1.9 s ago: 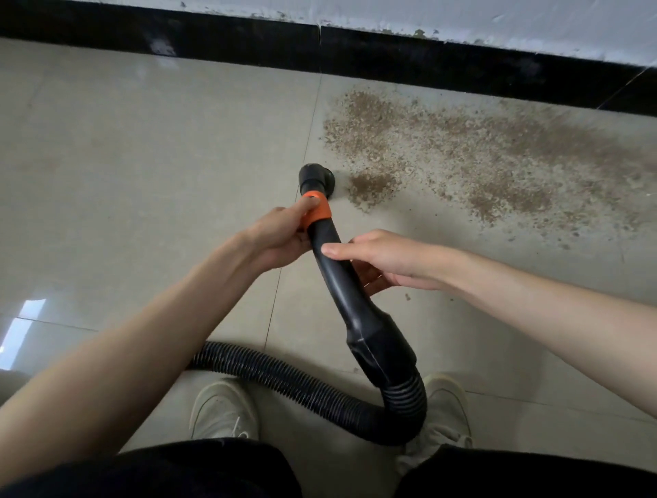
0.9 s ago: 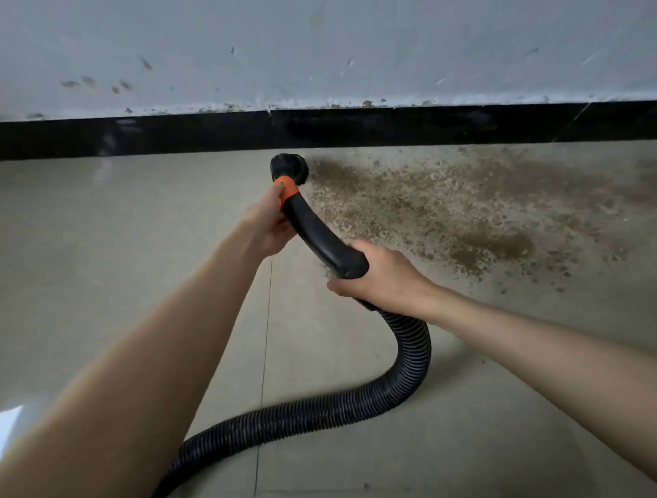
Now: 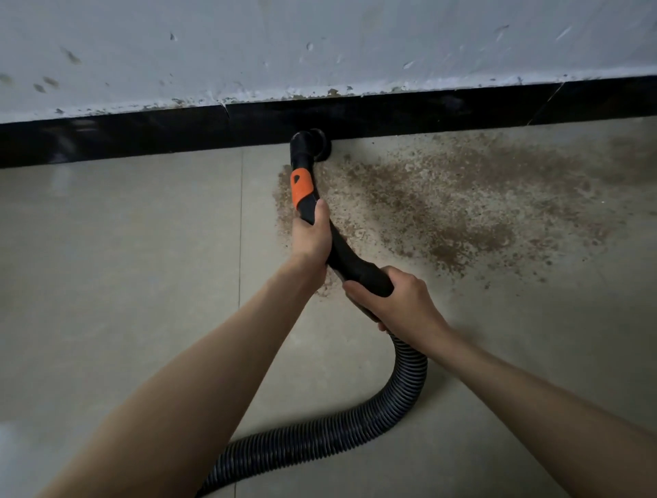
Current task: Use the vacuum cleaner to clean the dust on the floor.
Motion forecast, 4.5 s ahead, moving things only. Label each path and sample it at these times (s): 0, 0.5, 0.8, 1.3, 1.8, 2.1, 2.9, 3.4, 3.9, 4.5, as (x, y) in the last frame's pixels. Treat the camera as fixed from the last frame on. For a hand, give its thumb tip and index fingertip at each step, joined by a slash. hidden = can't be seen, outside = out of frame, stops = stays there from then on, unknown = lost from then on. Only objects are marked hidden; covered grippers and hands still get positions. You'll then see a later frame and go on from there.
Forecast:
black vacuum hose with orange-trimmed handle and nozzle: (342, 255) (399, 257) (435, 248) (376, 249) (256, 257) (239, 284) (287, 273) (273, 266) (302, 266) (341, 262)
left hand: (322, 202)/(327, 220) (383, 202)/(382, 216) (430, 188)/(422, 206) (373, 187)/(371, 207) (243, 199)/(249, 220) (228, 221)/(233, 239) (279, 209)/(280, 227) (264, 203)/(262, 226) (296, 205)/(296, 227) (334, 204)/(332, 222)
right hand: (342, 283)/(368, 293) (399, 285)/(420, 295) (430, 272)/(447, 290) (368, 273)/(387, 289) (246, 284)/(279, 304) (223, 314)/(260, 326) (271, 301)/(304, 327) (260, 295)/(294, 324) (292, 295)/(326, 321) (338, 293)/(372, 320)

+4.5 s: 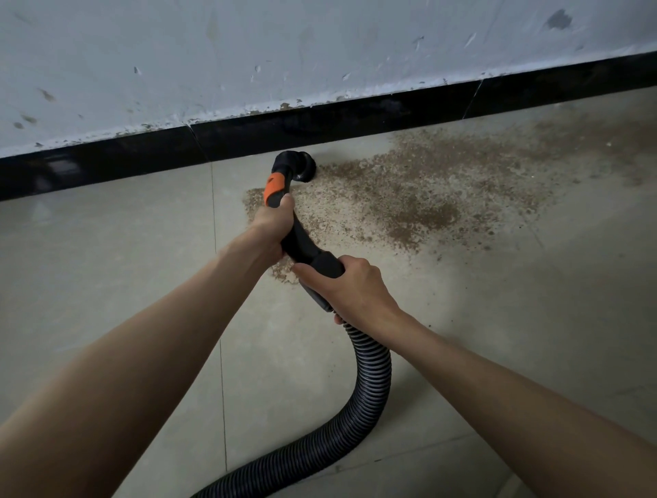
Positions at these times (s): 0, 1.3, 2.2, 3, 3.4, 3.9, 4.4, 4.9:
black vacuum hose with orange-trimmed handle and nozzle: (299, 244) (399, 228) (253, 240) (208, 291) (214, 285) (250, 276) (304, 261) (376, 250)
left hand: (290, 197)/(292, 214) (388, 178)/(385, 196) (240, 193)/(243, 210) (203, 233)/(209, 251) (212, 228)/(214, 247) (247, 221)/(248, 239) (294, 210)/(292, 226) (363, 198)/(359, 218)
right hand: (293, 264)/(327, 286) (399, 244)/(418, 268) (246, 258)/(276, 281) (187, 316)/(225, 341) (194, 308)/(232, 332) (235, 298)/(271, 329) (298, 284)/(338, 311) (379, 270)/(412, 299)

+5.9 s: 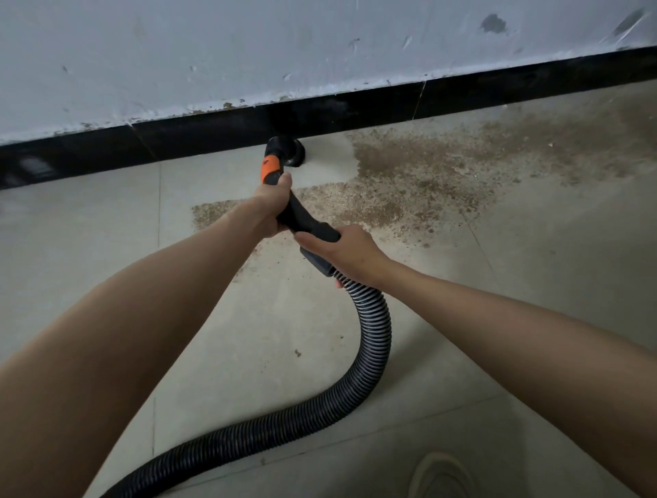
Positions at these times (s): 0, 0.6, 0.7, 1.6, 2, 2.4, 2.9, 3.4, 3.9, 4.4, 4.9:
black vacuum hose with orange-trimmed handle and nozzle: (298, 218) (159, 299) (166, 309) (212, 300) (260, 291) (316, 278) (347, 261) (214, 267) (154, 316) (163, 327) (213, 324)
left hand: (289, 173)/(285, 194) (153, 251)/(156, 268) (160, 258)/(163, 276) (206, 246)/(207, 263) (252, 238)/(251, 253) (307, 225)/(304, 240) (340, 205)/(337, 225) (191, 213)/(206, 237) (133, 258)/(154, 282) (146, 265)/(166, 293) (195, 260)/(208, 286)
right hand: (295, 233)/(330, 258) (141, 328)/(195, 348) (151, 338)/(203, 356) (198, 329)/(242, 349) (250, 318)/(290, 343) (313, 302)/(346, 332) (342, 281)/(372, 311) (203, 284)/(243, 313) (116, 342)/(171, 364) (124, 358)/(158, 376) (178, 352)/(235, 372)

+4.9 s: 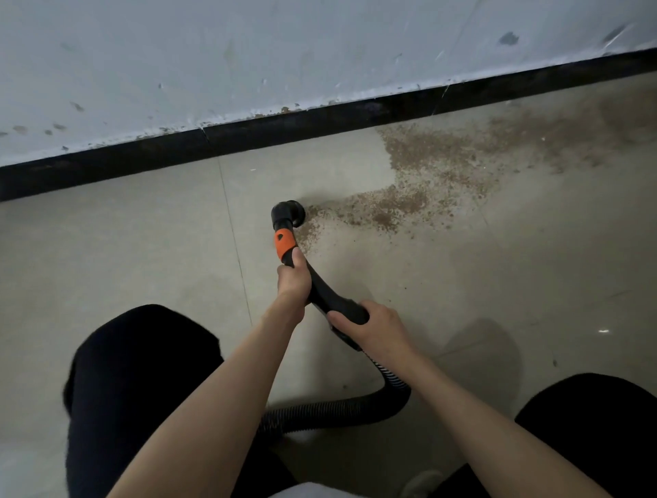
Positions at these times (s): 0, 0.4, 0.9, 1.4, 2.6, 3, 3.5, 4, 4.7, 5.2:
black vacuum hose with orange-trimmed handle and nozzle: (323, 296) (376, 281) (420, 266) (400, 264) (330, 321) (359, 313) (395, 298) (427, 277) (359, 290) (333, 337)
left hand: (295, 250)/(295, 268) (344, 239)/(340, 257) (397, 221)/(390, 239) (378, 220)/(376, 240) (296, 284)/(297, 300) (328, 273)/(324, 286) (365, 254)/(360, 269) (407, 231)/(399, 248) (330, 245)/(320, 260) (294, 300)/(291, 313)
right hand: (330, 314)/(352, 326) (394, 299)/(408, 307) (436, 281)/(450, 297) (414, 281)/(430, 295) (353, 346)/(372, 342) (383, 338)/(398, 337) (424, 322)/(430, 328) (445, 295)/(456, 310) (377, 308)/(381, 319) (359, 360)/(381, 356)

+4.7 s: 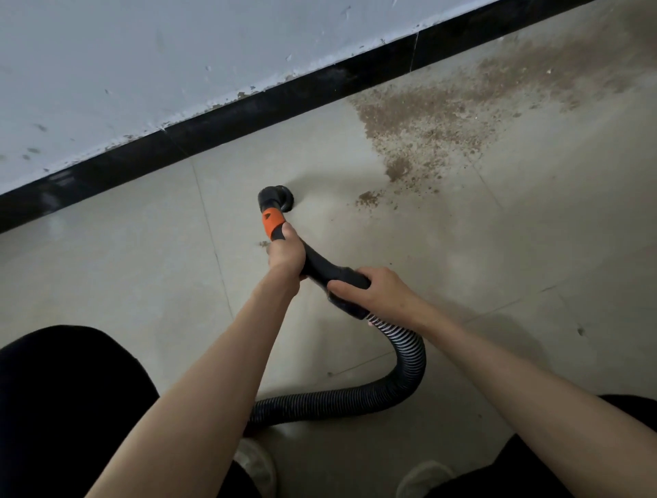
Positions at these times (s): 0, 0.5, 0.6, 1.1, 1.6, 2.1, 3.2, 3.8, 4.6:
black vacuum hose with orange-trimmed handle and nozzle: (319, 268) (293, 320) (301, 322) (341, 338) (356, 349) (350, 365) (442, 354) (399, 369) (386, 273)
left hand: (285, 225)/(285, 243) (253, 286)/(261, 301) (260, 286)/(268, 301) (302, 294)/(310, 309) (336, 287)/(346, 313) (324, 310)/(342, 330) (421, 297)/(430, 317) (360, 324)/(378, 337) (360, 217)/(361, 235)
right hand: (327, 284)/(343, 296) (307, 341)/(339, 336) (315, 344)/(344, 339) (352, 362)/(373, 365) (365, 375)/(376, 389) (342, 365)/(354, 380) (432, 336)/(438, 365) (387, 358)/(396, 380) (404, 304)/(419, 303)

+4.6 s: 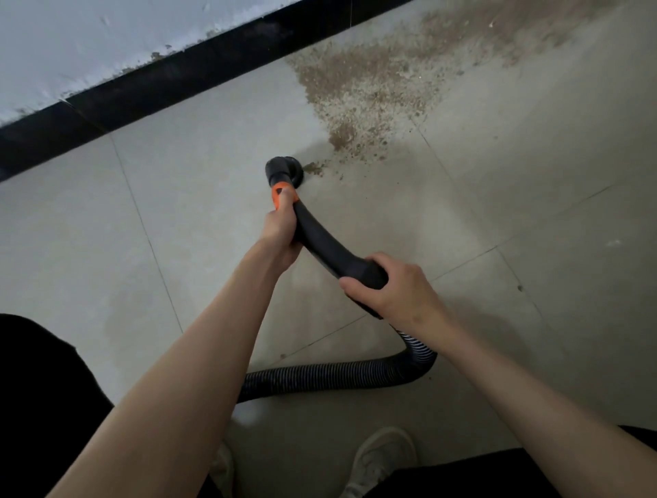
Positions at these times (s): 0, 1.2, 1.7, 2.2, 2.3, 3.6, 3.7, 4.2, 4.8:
black vacuum hose with orange-trimmed handle and nozzle: (325, 247) (333, 278) (324, 257) (400, 237) (401, 225) (374, 108) (372, 114) (363, 102) (397, 86)
left hand: (295, 189)/(302, 209) (305, 222)/(316, 244) (295, 208)/(309, 226) (358, 191)/(360, 213) (360, 182)/(361, 203) (350, 98)/(350, 111) (346, 103)/(350, 115) (334, 82)/(337, 102) (367, 61)/(359, 87)
right hand: (339, 278)/(358, 276) (332, 310)/(346, 297) (322, 283)/(348, 289) (413, 257)/(433, 256) (417, 244)/(437, 243) (400, 109)/(401, 116) (395, 116)/(395, 121) (376, 111)/(384, 106) (419, 89)/(424, 86)

